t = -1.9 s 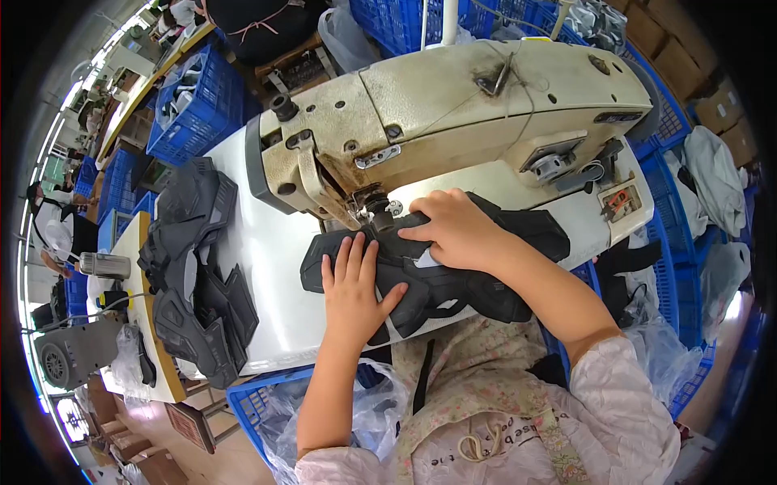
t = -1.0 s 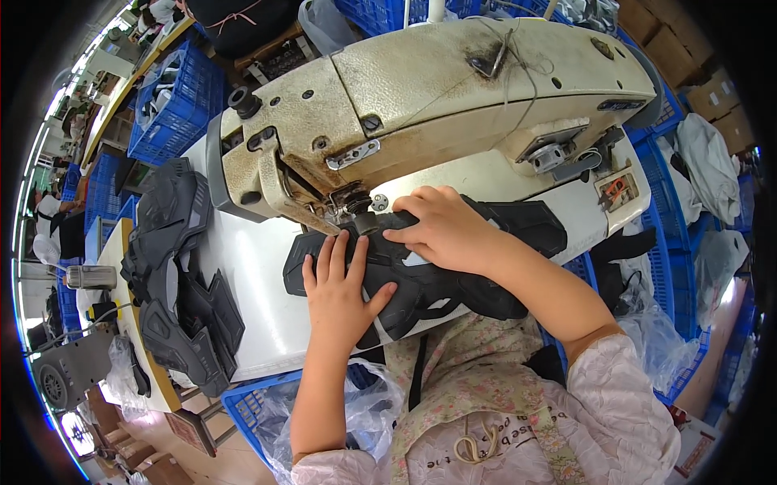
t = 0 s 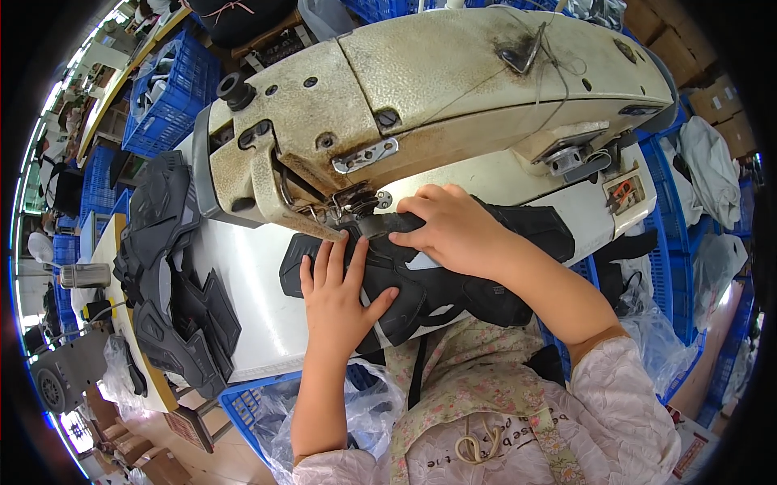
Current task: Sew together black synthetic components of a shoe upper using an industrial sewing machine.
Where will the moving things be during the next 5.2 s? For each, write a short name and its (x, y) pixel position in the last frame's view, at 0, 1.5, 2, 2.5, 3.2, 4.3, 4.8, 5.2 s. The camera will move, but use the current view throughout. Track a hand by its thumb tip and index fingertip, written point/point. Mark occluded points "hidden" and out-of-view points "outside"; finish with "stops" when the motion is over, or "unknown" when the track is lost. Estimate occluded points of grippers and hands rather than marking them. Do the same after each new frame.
black synthetic shoe upper: (425, 281) (414, 273) (414, 271) (412, 272) (413, 271) (391, 252) (387, 281) (378, 280)
left hand: (391, 290)/(362, 241) (382, 273)/(342, 230) (381, 271)/(342, 224) (376, 272)/(338, 232) (375, 269)/(327, 228) (356, 235)/(326, 208) (341, 246)/(327, 221) (339, 249)/(327, 211)
right hand: (422, 247)/(396, 242) (408, 237)/(388, 231) (407, 236)/(387, 229) (404, 237)/(382, 230) (405, 243)/(390, 236) (397, 220)/(394, 212) (390, 250)/(384, 233) (383, 255)/(376, 236)

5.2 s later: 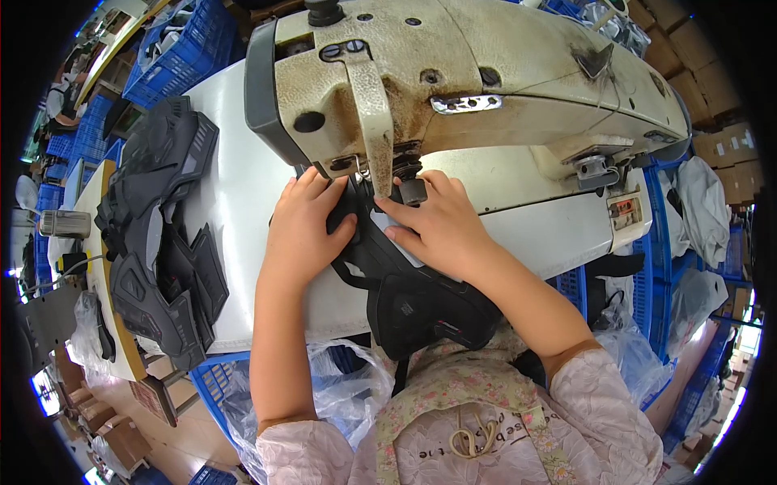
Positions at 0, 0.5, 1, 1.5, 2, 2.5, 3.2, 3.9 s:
black synthetic shoe upper: (386, 257) (388, 262) (382, 249) (377, 237) (379, 252) (371, 249) (365, 248) (348, 246)
left hand: (350, 219)/(343, 179) (366, 241)/(348, 196) (356, 216)/(342, 175) (352, 201)/(341, 168) (362, 210)/(343, 187) (342, 215)/(349, 196) (339, 215)/(340, 198) (325, 214)/(335, 197)
right hand: (395, 232)/(390, 211) (404, 240)/(396, 212) (397, 221)/(398, 200) (392, 206)/(394, 182) (399, 215)/(406, 205) (414, 224)/(388, 211) (405, 235)/(383, 214) (390, 238)/(366, 222)

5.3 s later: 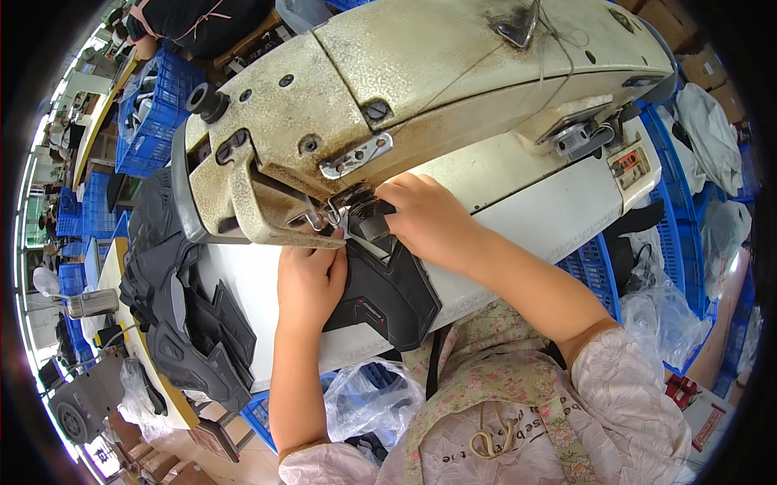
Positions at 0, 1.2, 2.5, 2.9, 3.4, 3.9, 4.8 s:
black synthetic shoe upper: (370, 276) (384, 248) (360, 266) (363, 264) (356, 254) (349, 242) (353, 229)
left hand: (337, 246)/(338, 235) (343, 235)/(341, 215) (337, 235)/(325, 213) (338, 235)/(321, 210) (332, 220)/(324, 214) (319, 207)/(316, 204) (326, 199)/(322, 190)
right hand: (387, 229)/(372, 224) (388, 197)/(372, 194) (388, 231)/(367, 219) (390, 235)/(378, 224) (378, 217)/(369, 207) (385, 205)/(370, 203) (395, 197)/(391, 186)

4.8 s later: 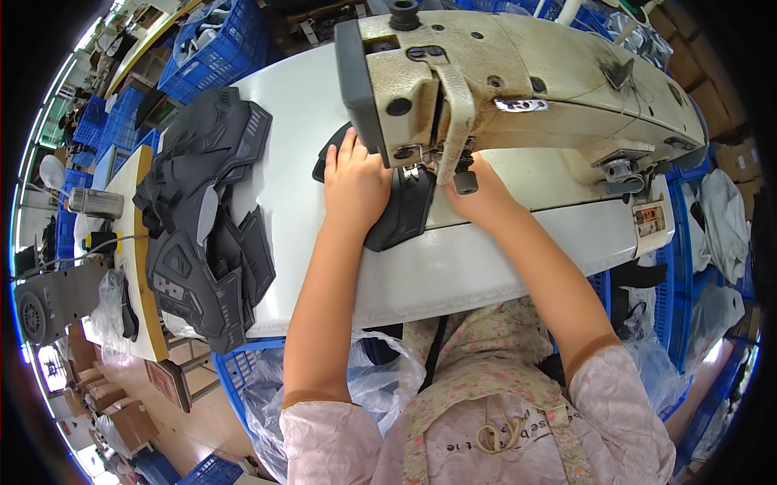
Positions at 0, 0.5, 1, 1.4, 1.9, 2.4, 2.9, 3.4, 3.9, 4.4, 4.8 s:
black synthetic shoe upper: (401, 200) (392, 175) (406, 186) (477, 170) (469, 171) (471, 168) (478, 168) (480, 166) (484, 169) (485, 171) (489, 173)
left hand: (385, 165)/(382, 156) (408, 202)/(391, 173) (382, 211)/(389, 177) (377, 203)/(388, 176) (379, 214)/(399, 197) (387, 217)/(405, 202) (386, 218)/(408, 198) (390, 213)/(409, 193) (387, 213)/(406, 190) stops
right hand: (449, 183)/(448, 172) (453, 182)/(456, 176) (467, 188)/(446, 174) (454, 213)/(434, 193) (445, 215)/(442, 204) (452, 216)/(443, 200) (457, 213)/(447, 201) (460, 209)/(435, 193) (462, 221)/(453, 204) (451, 216)/(451, 206) (447, 216)/(448, 208)

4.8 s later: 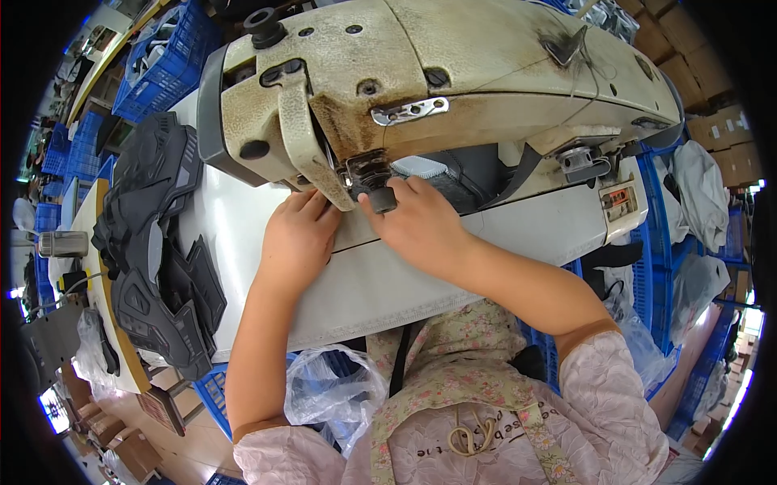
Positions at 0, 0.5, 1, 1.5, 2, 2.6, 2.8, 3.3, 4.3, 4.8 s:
black synthetic shoe upper: (431, 172) (430, 173) (429, 174) (442, 194) (437, 200) (435, 195) (433, 195) (422, 192) (411, 191) (395, 182)
left hand: (324, 224)/(338, 199) (312, 209)/(325, 192) (309, 200)/(321, 189) (312, 202)/(319, 193) (312, 201)/(314, 196) (311, 205)/(317, 196) (310, 204)/(318, 193) (311, 196)/(314, 193) (304, 200)/(308, 190) (295, 179)/(311, 155)
right hand: (389, 225)/(389, 215) (383, 224)/(374, 205) (379, 219)/(353, 188) (367, 215)/(367, 203) (372, 227)/(369, 209) (374, 228)/(370, 203) (372, 229)/(368, 206) (444, 271)/(422, 248) (661, 72)/(658, 85) (607, 211)/(608, 202)

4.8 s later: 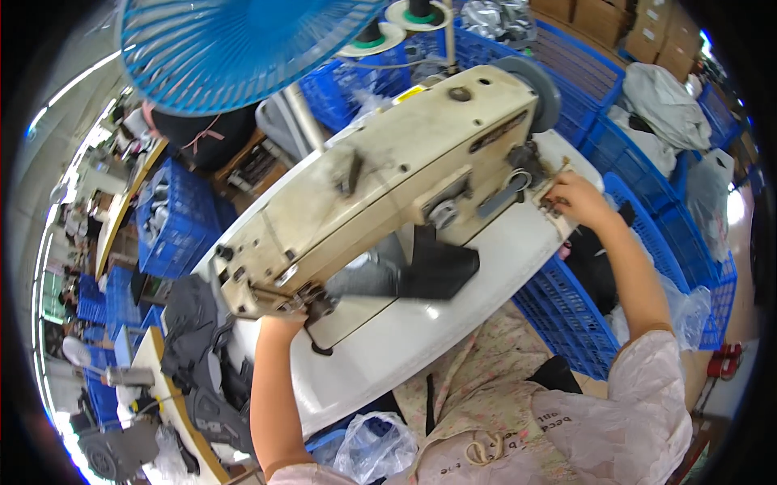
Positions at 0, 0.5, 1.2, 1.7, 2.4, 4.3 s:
black synthetic shoe upper: (370, 276) (263, 319) (268, 323) (263, 316) (237, 404) (249, 432)
red-handled thread snips: (552, 204) (478, 276) (313, 334) (354, 327) (317, 396) (286, 439)
left hand: (298, 301)/(302, 280) (315, 320)/(303, 313) (312, 356)/(293, 348) (313, 331)/(290, 334) (255, 438)/(222, 399) (320, 470)/(276, 449)
right hand: (557, 205)/(554, 197) (482, 280)/(479, 279) (333, 339)/(316, 326) (369, 332)/(359, 319) (334, 403)/(300, 379) (305, 442)/(273, 427)

